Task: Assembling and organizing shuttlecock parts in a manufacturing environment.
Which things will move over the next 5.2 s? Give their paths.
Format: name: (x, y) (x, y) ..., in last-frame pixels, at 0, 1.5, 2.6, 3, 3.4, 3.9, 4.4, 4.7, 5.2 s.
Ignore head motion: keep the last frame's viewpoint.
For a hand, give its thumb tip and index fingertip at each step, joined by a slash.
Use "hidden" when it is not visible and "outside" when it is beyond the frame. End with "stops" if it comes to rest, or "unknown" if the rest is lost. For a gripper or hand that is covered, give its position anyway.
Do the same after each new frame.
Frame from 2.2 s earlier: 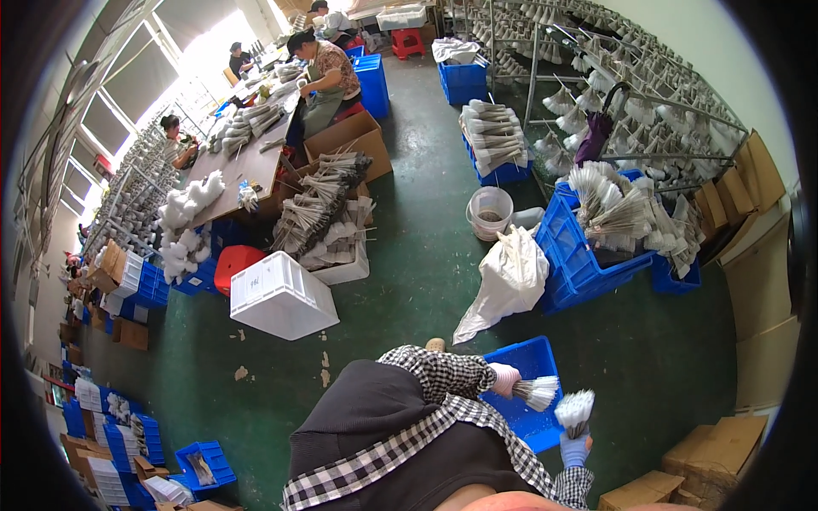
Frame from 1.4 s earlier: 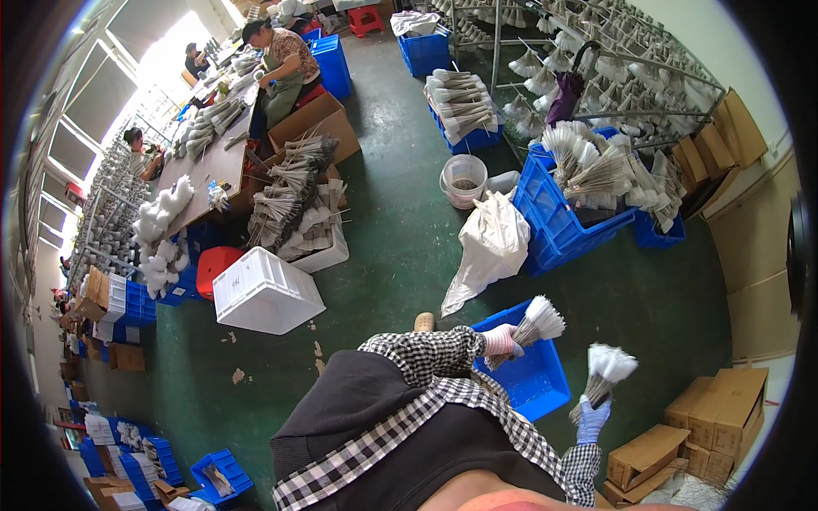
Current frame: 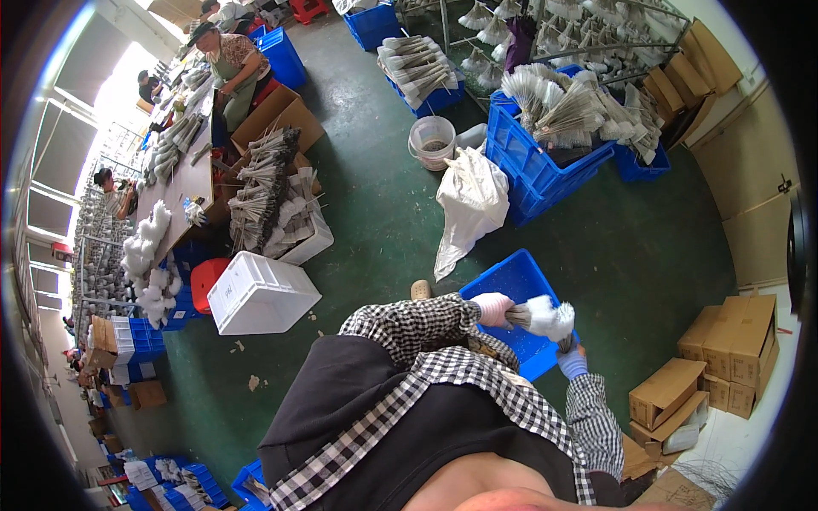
small bundle of white wire brushes: (532, 314) (518, 316) (511, 311) (523, 313) (525, 320) (520, 296) (518, 301) (510, 295) (512, 341)
small bundle of white wire brushes: (561, 326) (555, 326) (556, 335) (547, 340) (541, 347) (559, 335) (573, 339) (575, 346) (538, 340)
left hand: (505, 329)/(503, 316) (496, 312)/(508, 299) (489, 314)/(497, 303) (505, 312)/(510, 300) (508, 313)/(514, 305) (502, 292)/(511, 284) (498, 304)/(508, 291) (496, 291)/(504, 292) (496, 329)/(513, 323)
right hand: (563, 346)/(573, 331) (576, 338)/(577, 322) (565, 357)/(569, 350) (565, 359)/(571, 347) (558, 358)/(560, 344) (571, 353)/(577, 340) (579, 347)/(573, 337) (580, 345)/(575, 326) (561, 356)/(561, 350)

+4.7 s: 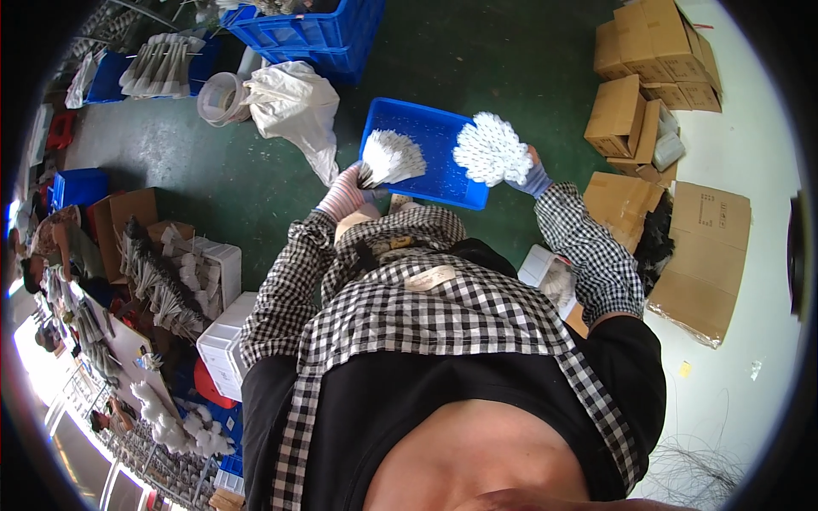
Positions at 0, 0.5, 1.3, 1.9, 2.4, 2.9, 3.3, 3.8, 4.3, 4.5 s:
small bundle of white wire brushes: (387, 160) (427, 199) (360, 186) (252, 187) (210, 219) (145, 223) (143, 205) (137, 171) (138, 158) (138, 144)
small bundle of white wire brushes: (493, 151) (456, 170) (430, 157) (342, 143) (268, 179) (149, 207) (151, 193) hidden hidden hidden
left hand: (370, 170)/(380, 162) (401, 204)/(412, 183) (357, 207)/(353, 194) (253, 213)/(250, 192) (204, 238)/(200, 221) (158, 234)/(159, 219) (154, 222)/(160, 203) (143, 178)/(153, 175) (141, 166)/(152, 165) (141, 154)/(151, 154)
right hand: (497, 147)/(477, 132) (489, 166)/(486, 161) (464, 158)/(462, 146) (350, 168)/(355, 143) (276, 161)/(278, 148) (166, 230)/(164, 197) (164, 224)/(174, 187) (247, 26)/outside (269, 12)/outside (272, 12)/outside

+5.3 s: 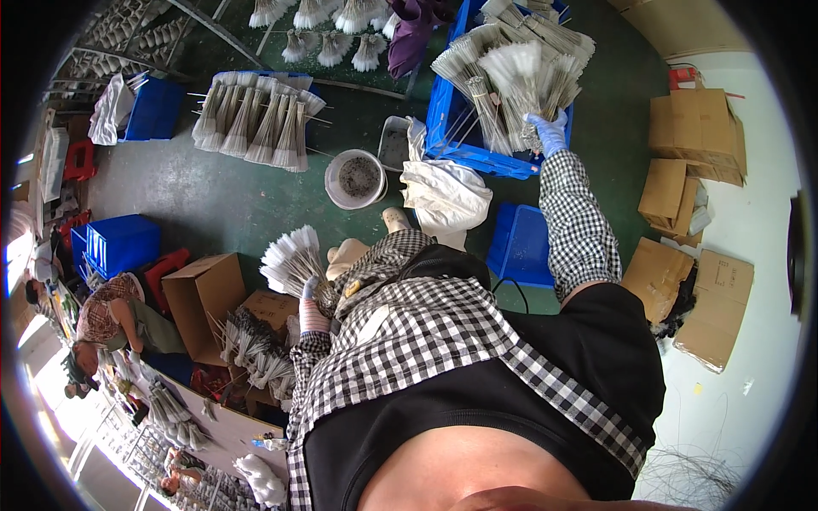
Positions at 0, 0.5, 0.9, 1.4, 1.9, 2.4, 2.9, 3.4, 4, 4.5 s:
small bundle of white wire brushes: (298, 267) (272, 273) (256, 276) (190, 289) (142, 291) (98, 280) (75, 270) (63, 257) (50, 246) (40, 236)
large fanned bundle of wire brushes: (530, 83) (526, 82) (539, 113) (322, 144) (148, 177) (82, 184) (66, 190) (54, 190) (44, 194) (37, 197)
left hand: (312, 281)/(324, 276) (289, 281)/(301, 275) (284, 268)/(289, 263) (215, 278)/(219, 272) (163, 281)/(168, 277) (115, 269)/(120, 267) (83, 257)/(88, 258) (73, 248)/(78, 248) (59, 241)/(61, 240) (47, 231)/(50, 232)
right hand: (524, 115)/(560, 108) (536, 115)/(556, 107) (559, 143)/(560, 131) (364, 171)/(364, 173) (162, 179)/(167, 166) (86, 174)/(89, 163) (64, 182)/(68, 175) (53, 181)/(57, 176) (44, 189)/(47, 182) (38, 194)/(40, 185)

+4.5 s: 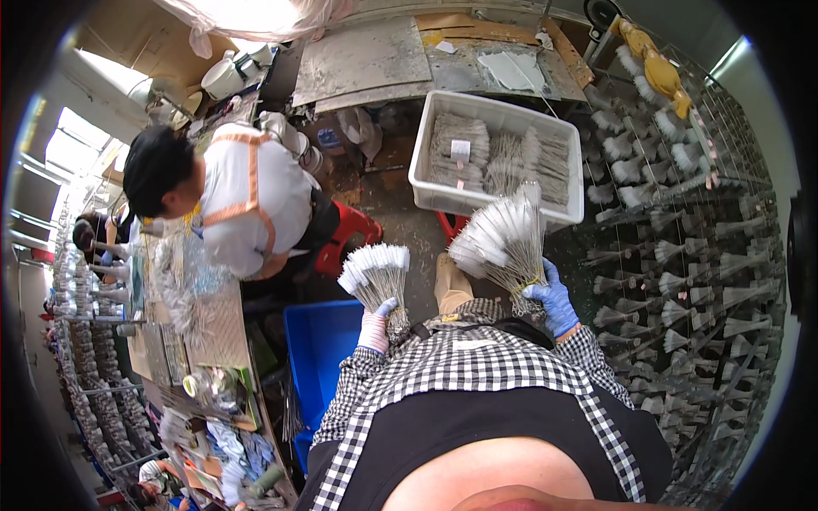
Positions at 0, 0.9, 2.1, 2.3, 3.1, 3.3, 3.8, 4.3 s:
small bundle of white wire brushes: (380, 284) (333, 72) (369, 62) hidden hidden hidden hidden hidden
large fanned bundle of wire brushes: (506, 247) (401, 39) (417, 34) (417, 34) hidden hidden hidden hidden
left hand: (397, 303)/(388, 290) (354, 87)/(343, 96) (419, 123)/(421, 122) (478, 122)/(467, 130) (586, 317)/(593, 320) (599, 341)/(601, 345) (601, 400)/(597, 402) (541, 484)/(537, 485)
right hand: (528, 291)/(538, 259) (415, 57)/(431, 43) (431, 125)/(433, 122) (480, 129)/(481, 124) (614, 360)/(621, 353) (627, 402)/(635, 397) (441, 486)/(431, 481) outside

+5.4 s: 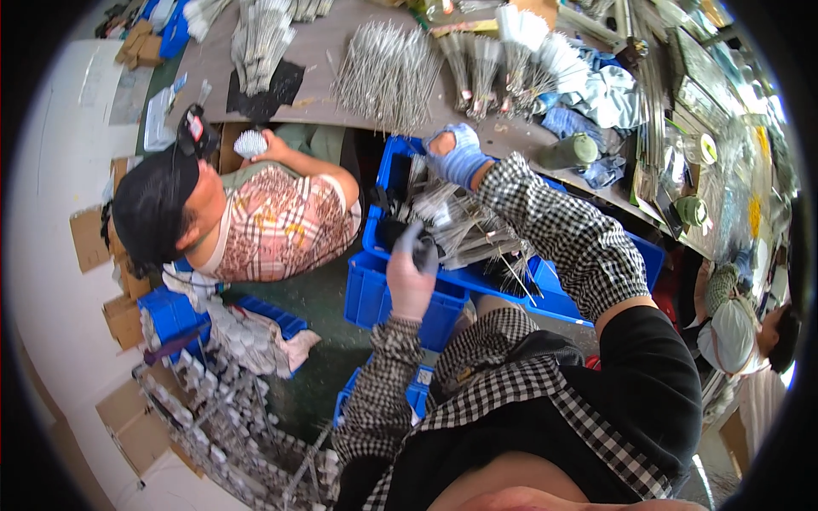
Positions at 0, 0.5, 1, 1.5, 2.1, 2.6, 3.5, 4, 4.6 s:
bright white brush bundle: (519, 45) (519, 45) (519, 45) (519, 45) (519, 45) (519, 45) (473, 32) (389, 221) (421, 284)
grey-white wire brush bundle: (470, 70) (470, 70) (470, 70) (470, 70) (470, 70) (470, 70) (470, 70) (470, 70) (468, 41)
left hand: (434, 248)/(420, 223) (442, 242)/(433, 227) (441, 251)/(441, 249) (461, 257)/(455, 252) (464, 267)/(443, 247) (469, 244)/(470, 241) (472, 223)/(464, 207) (423, 233)/(419, 232) (452, 294)/(450, 293)
right hand: (435, 154)/(439, 155) (421, 223)/(426, 214) (429, 240)/(434, 229) (445, 253)/(445, 242) (432, 250)/(428, 235) (440, 220)/(435, 209) (467, 68)/(478, 56) (461, 99)/(489, 82) (457, 63)/(487, 55)

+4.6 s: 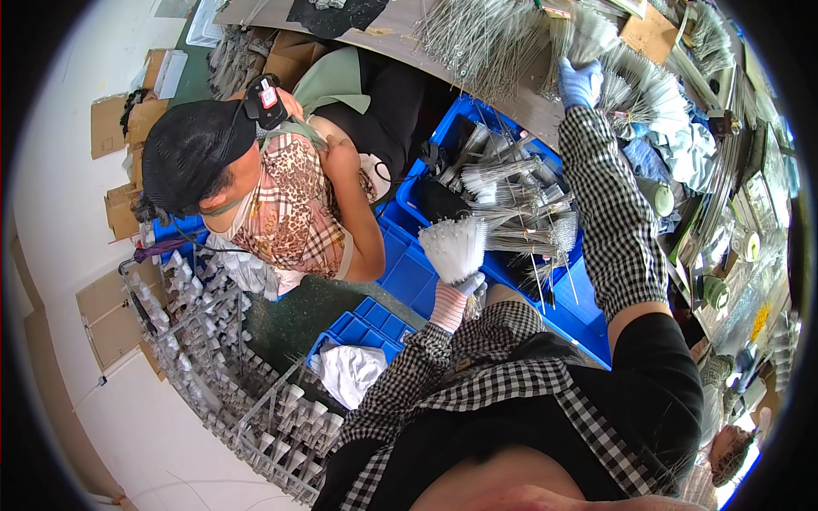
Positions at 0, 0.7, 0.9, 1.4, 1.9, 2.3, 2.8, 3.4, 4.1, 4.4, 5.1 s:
bright white brush bundle: (456, 255) (434, 238) (429, 227) (431, 250) (443, 272) (430, 281) (431, 298) (441, 283) (446, 282) (424, 297) (437, 292)
grey-white wire brush bundle: (578, 45) (591, 65) (586, 132) (517, 260) (473, 303) (462, 305) (456, 303) (469, 291) (475, 288) (449, 300) (466, 294)
white-tipped wire brush bundle: (654, 100) (654, 100) (654, 100) (654, 100) (654, 100) (654, 100) (654, 100) (640, 112) (670, 84) (612, 64) (635, 64)
left hand: (483, 276)/(479, 273) (466, 262)/(464, 254) (455, 252)/(454, 234) (470, 279)/(459, 248) (489, 329)/(475, 280) (447, 324)/(465, 293) (440, 339)/(447, 310) (445, 330)/(455, 303) (446, 328)/(458, 303) (439, 335)/(447, 309) (451, 331)/(459, 306)
right hand: (561, 60)/(591, 66) (555, 87)/(573, 79) (545, 164)/(569, 139) (491, 289)/(515, 255) (467, 338)/(490, 302) (587, 162)/(595, 156) (624, 89)/(634, 108) (589, 120)/(615, 131) (612, 77)/(639, 97) (570, 68)/(615, 94) (583, 71)/(632, 87)

